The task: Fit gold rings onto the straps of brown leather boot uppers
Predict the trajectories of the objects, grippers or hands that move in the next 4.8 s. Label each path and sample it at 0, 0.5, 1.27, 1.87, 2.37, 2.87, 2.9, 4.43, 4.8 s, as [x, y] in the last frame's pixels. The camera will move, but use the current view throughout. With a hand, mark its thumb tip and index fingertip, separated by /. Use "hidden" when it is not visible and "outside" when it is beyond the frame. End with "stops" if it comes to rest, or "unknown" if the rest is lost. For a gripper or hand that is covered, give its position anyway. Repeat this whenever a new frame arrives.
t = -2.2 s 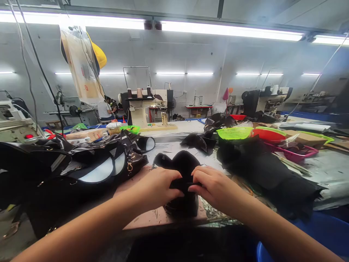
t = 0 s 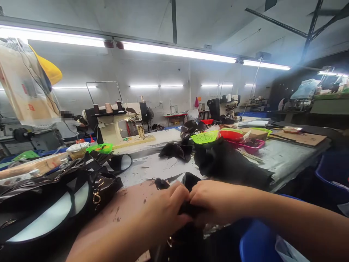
dark brown leather boot upper: [184, 218] [197, 224] [197, 237] [201, 239] [201, 245] [196, 233] [196, 233] [176, 233] [164, 237]
left hand: [181, 217]/[183, 207] [182, 234]/[186, 227] [185, 235]/[168, 233] [187, 239]/[180, 247] [185, 235]/[177, 243] [176, 216]/[180, 214] [175, 216]/[179, 213] [160, 255]/outside [134, 235]/[126, 252]
right hand: [202, 230]/[202, 220] [226, 229]/[211, 228] [214, 234]/[222, 228] [214, 236]/[212, 233] [203, 236]/[202, 232] [194, 218]/[196, 219] [194, 217]/[195, 218] [187, 250]/[192, 255] [187, 197]/[188, 197]

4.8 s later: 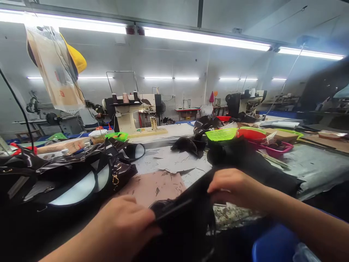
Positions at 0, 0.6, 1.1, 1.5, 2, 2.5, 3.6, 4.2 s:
dark brown leather boot upper: [184, 222] [188, 184] [164, 206] [157, 201] [157, 200] [155, 204] stops
left hand: [156, 215]/[149, 229] [156, 164]/[157, 165] [132, 208]/[137, 211] [143, 212]/[148, 203] [145, 213]/[152, 205] [134, 228]/[141, 223] [132, 217]/[137, 210] [134, 219]/[136, 209]
right hand: [207, 189]/[208, 189] [181, 223]/[178, 213] [189, 179]/[185, 182] [169, 183]/[167, 181] [173, 173]/[174, 174] [169, 201]/[165, 192] unknown

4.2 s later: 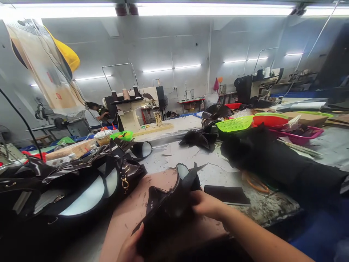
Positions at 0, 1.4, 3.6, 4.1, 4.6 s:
dark brown leather boot upper: [170, 210] [173, 208] hidden hidden [170, 203]
left hand: [149, 228]/[150, 215] [154, 224]/[157, 214] unknown

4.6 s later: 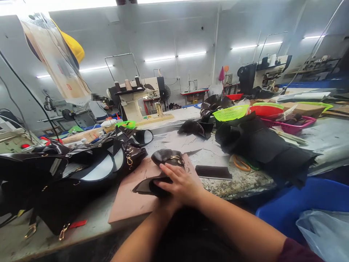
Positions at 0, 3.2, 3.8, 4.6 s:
dark brown leather boot upper: [162, 172] [173, 166] [162, 177] [159, 176]
left hand: [191, 178]/[195, 177] [181, 188]/[179, 186] [160, 209]/[167, 197] [178, 211]/[172, 191]
right hand: [166, 186]/[155, 183] [190, 176]/[191, 174] [186, 187]/[190, 189] [169, 197]/[162, 196]

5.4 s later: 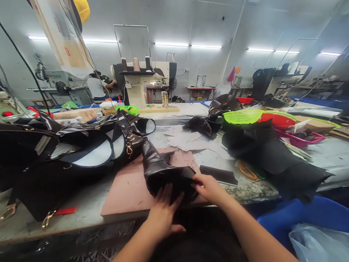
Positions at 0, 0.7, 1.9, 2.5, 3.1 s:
dark brown leather boot upper: [165, 173] [165, 171] [173, 165] [178, 171] [178, 166]
left hand: [180, 233]/[181, 193] [191, 218]/[190, 191] [185, 199]/[186, 197] [183, 224]/[184, 190] [179, 195]/[180, 189]
right hand: [194, 188]/[190, 187] [199, 185]/[200, 185] [179, 160]/[176, 159] [189, 176]/[183, 174] [184, 183]/[175, 178]

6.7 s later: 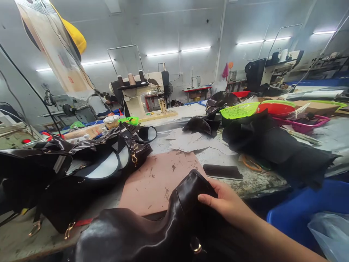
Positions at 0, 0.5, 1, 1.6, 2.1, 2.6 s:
dark brown leather boot upper: [161, 229] [171, 142] [178, 100] stops
dark brown leather boot upper: hidden hidden [87, 142] [83, 147] [157, 177] [165, 169]
right hand: [199, 194]/[192, 188] [188, 122]/[192, 125] [184, 153]/[178, 147] [182, 171]/[174, 168] [185, 170]/[172, 155] [189, 173]/[181, 162]

